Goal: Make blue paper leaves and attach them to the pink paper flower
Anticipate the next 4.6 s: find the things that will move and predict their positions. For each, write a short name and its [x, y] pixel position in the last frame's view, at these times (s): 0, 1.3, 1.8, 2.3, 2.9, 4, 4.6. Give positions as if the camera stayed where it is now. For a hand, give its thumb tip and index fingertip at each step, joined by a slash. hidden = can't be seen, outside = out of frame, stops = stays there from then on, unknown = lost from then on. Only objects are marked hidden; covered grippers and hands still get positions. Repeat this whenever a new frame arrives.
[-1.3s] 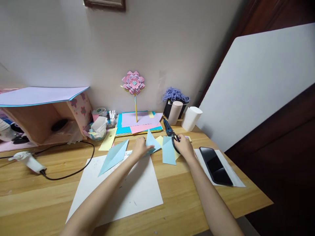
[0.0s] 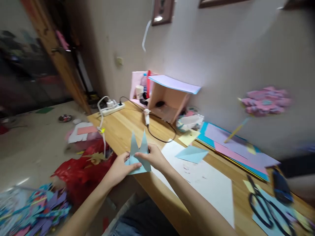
notched light blue paper offcut: [139, 159] [87, 162] [87, 162] hidden hidden hidden hidden
light blue diamond-shaped paper leaf: [192, 155] [192, 155] [192, 155] [188, 150] [209, 166] [206, 163] [206, 164]
left hand: [141, 163]/[140, 157] [92, 152]/[107, 150] unknown
right hand: [137, 155]/[137, 152] [119, 136]/[117, 136] [198, 150]/[194, 149] [204, 151]/[202, 145] [217, 171]/[214, 164] [207, 173]/[207, 174] [208, 176]/[205, 175]

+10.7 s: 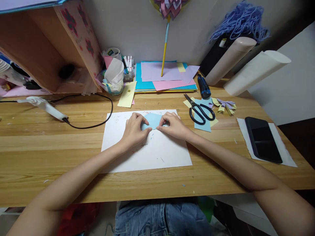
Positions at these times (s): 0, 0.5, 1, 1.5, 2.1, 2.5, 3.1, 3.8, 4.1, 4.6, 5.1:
left hand: [151, 128]/[148, 125] [148, 128]/[149, 127] [149, 131]/[151, 128] [152, 130]/[153, 129] [152, 131]/[152, 129] [147, 127]/[153, 126] [149, 137]/[156, 133] [150, 137]/[154, 134] stops

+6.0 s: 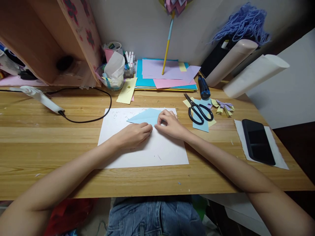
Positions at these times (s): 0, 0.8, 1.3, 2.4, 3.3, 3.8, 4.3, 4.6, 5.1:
light blue diamond-shaped paper leaf: [149, 117] [152, 116] [153, 120] [155, 138] stops
left hand: [147, 134]/[150, 134] [148, 128]/[151, 125] [150, 127]/[150, 127] [151, 127]/[151, 127] [150, 129]/[150, 130] [153, 132]/[147, 134] [152, 127]/[151, 126] stops

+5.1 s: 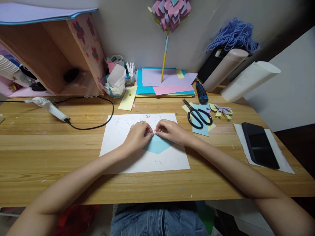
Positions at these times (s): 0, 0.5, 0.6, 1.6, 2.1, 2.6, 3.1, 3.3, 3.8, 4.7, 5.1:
light blue diamond-shaped paper leaf: [157, 144] [156, 141] [157, 140] [155, 123] [154, 122] [153, 123] [154, 125] [154, 124] stops
right hand: [157, 133]/[158, 133] [159, 131]/[159, 132] [159, 131]/[160, 131] [161, 129]/[159, 132] [159, 132]/[158, 133] [158, 131]/[159, 131] [159, 130]/[160, 130] [161, 129]/[163, 129] [167, 128]/[169, 127] [159, 132]/[158, 132] [159, 131]/[158, 132]

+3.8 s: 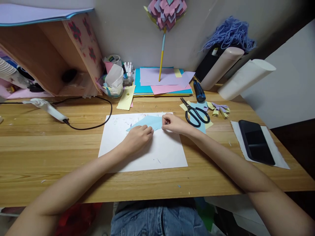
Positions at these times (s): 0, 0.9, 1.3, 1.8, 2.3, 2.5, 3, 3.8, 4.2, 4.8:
light blue diamond-shaped paper leaf: [151, 123] [151, 121] [151, 121] [153, 137] [154, 140] [154, 140] [156, 140] [158, 138] [157, 139] [153, 137]
left hand: [148, 135]/[151, 135] [149, 131]/[150, 132] [151, 132]/[150, 131] [154, 128]/[154, 132] [151, 131]/[151, 132] [150, 131]/[149, 132] [146, 133]/[146, 137] [147, 140]/[147, 141] [148, 134]/[146, 135] [152, 129]/[152, 133]
right hand: [165, 127]/[166, 126] [157, 131]/[156, 131] [156, 130]/[156, 131] [161, 128]/[158, 128] [156, 130]/[155, 131] [157, 130]/[157, 131] [159, 129]/[159, 132] [166, 131]/[166, 133] [158, 131]/[158, 131] [160, 131]/[158, 130]

